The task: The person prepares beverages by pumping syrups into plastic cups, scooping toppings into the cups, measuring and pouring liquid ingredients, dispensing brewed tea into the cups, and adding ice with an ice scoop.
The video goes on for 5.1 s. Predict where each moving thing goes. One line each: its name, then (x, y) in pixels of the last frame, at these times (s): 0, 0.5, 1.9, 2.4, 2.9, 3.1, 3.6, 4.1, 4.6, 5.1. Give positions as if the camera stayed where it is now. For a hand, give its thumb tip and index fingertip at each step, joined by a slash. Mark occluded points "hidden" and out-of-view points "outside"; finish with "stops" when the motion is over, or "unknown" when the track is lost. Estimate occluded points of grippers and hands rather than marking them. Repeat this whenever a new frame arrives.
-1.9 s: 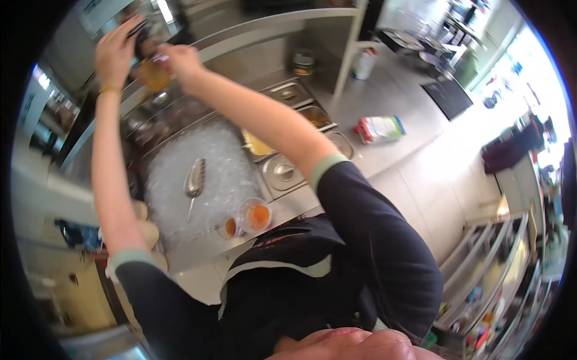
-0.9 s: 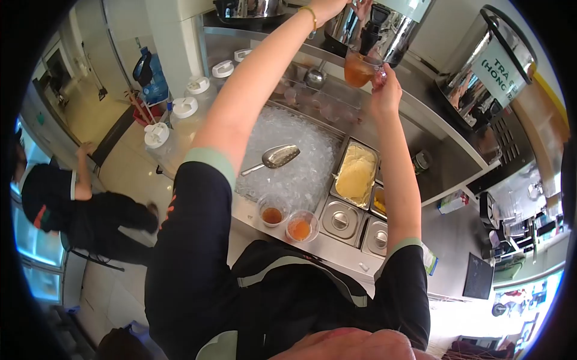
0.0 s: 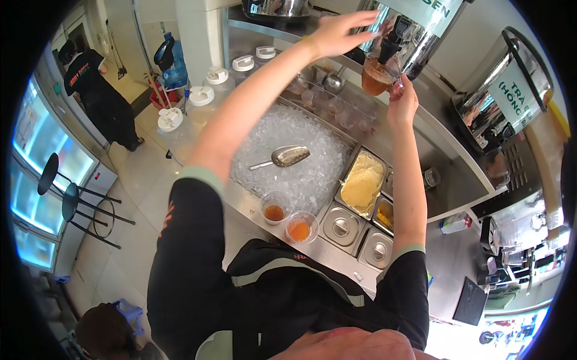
small clear measuring jug: (380, 75) (351, 123) (453, 106) (440, 99) stops
plastic cup of amber tea: (274, 209) (274, 209) (284, 126) (258, 119) (236, 110) (228, 112) (232, 112) (240, 126) (248, 125) (280, 131)
metal ice scoop: (287, 157) (287, 157) (287, 157) (287, 157) (287, 157) (287, 157) (319, 167) (290, 151) (301, 117) (308, 117)
left hand: (370, 40)/(376, 21) (266, 228)/(273, 186) (292, 110)/(288, 100) (267, 101)/(256, 93) (244, 91)/(221, 85) (234, 93)/(213, 86) (236, 90)/(221, 88) (245, 100)/(229, 103) (261, 124)/(245, 112) (284, 139)/(275, 118)
right hand: (404, 76)/(399, 78) (375, 121)/(372, 124) (473, 111)/(465, 116) (401, 124)/(406, 126) (279, 158)/(272, 166) (288, 161)/(281, 163) (329, 169)/(332, 173) (290, 153)/(294, 154) (314, 124)/(315, 125) (326, 114)/(329, 115)

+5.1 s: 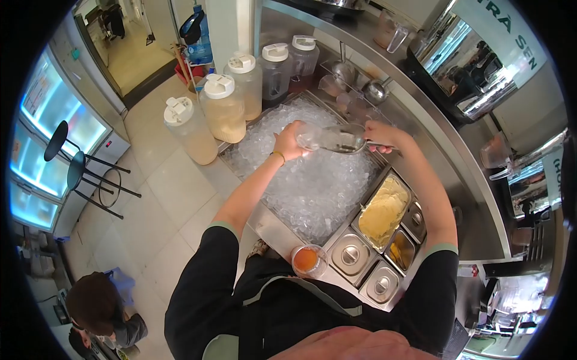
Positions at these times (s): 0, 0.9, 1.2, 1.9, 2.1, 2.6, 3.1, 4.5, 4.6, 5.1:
plastic cup of amber tea: (307, 139) (269, 137) (293, 139) (312, 141) (329, 166) (430, 255) (429, 282) stops
plastic cup of orange-red tea: (307, 261) (307, 261) (307, 261) (307, 261) (307, 261) (307, 261) (308, 237) (274, 107) (273, 102) (263, 97)
metal ice scoop: (343, 139) (320, 146) (331, 142) (320, 181) (320, 181) (320, 181) (320, 181) (314, 173) (313, 166) (316, 148)
left hand: (310, 151)/(303, 125) (281, 144)/(264, 123) (303, 149)/(291, 125) (322, 157)/(307, 125) (332, 192)/(323, 142) (292, 277)/(313, 234) (308, 256)/(318, 221) (292, 79)/(268, 68) (289, 76)/(267, 66) (275, 73)/(258, 68)
right hand: (364, 137)/(367, 138) (333, 157)/(334, 159) (350, 142)/(352, 146) (310, 170)/(328, 141) (312, 179)/(339, 144) (413, 251)/(438, 247) (433, 273)/(444, 284) (317, 182)/(313, 192) (315, 173)/(312, 182) (315, 155)/(313, 161)

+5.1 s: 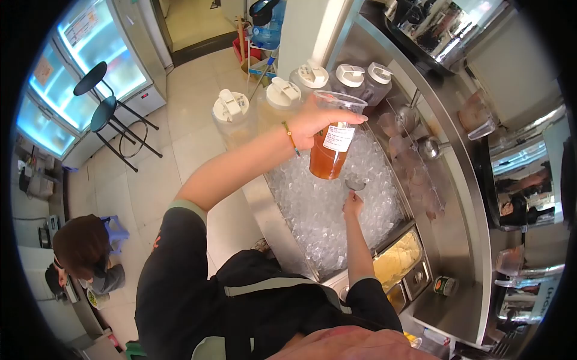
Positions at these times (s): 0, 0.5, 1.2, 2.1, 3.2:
plastic cup of orange-red tea: (334, 137) (343, 156) (352, 148) (350, 161) (412, 328)
metal ice scoop: (354, 183) (399, 187) (363, 220) (384, 191) (406, 278)
left hand: (359, 123)/(337, 100) (353, 173)/(359, 142) (357, 156)/(355, 129) (354, 176)/(363, 148) (379, 341)/(433, 311)
right hand: (351, 190)/(347, 194) (405, 209)/(399, 213) (367, 229)/(371, 238) (394, 210)/(391, 219) (399, 331)/(430, 324)

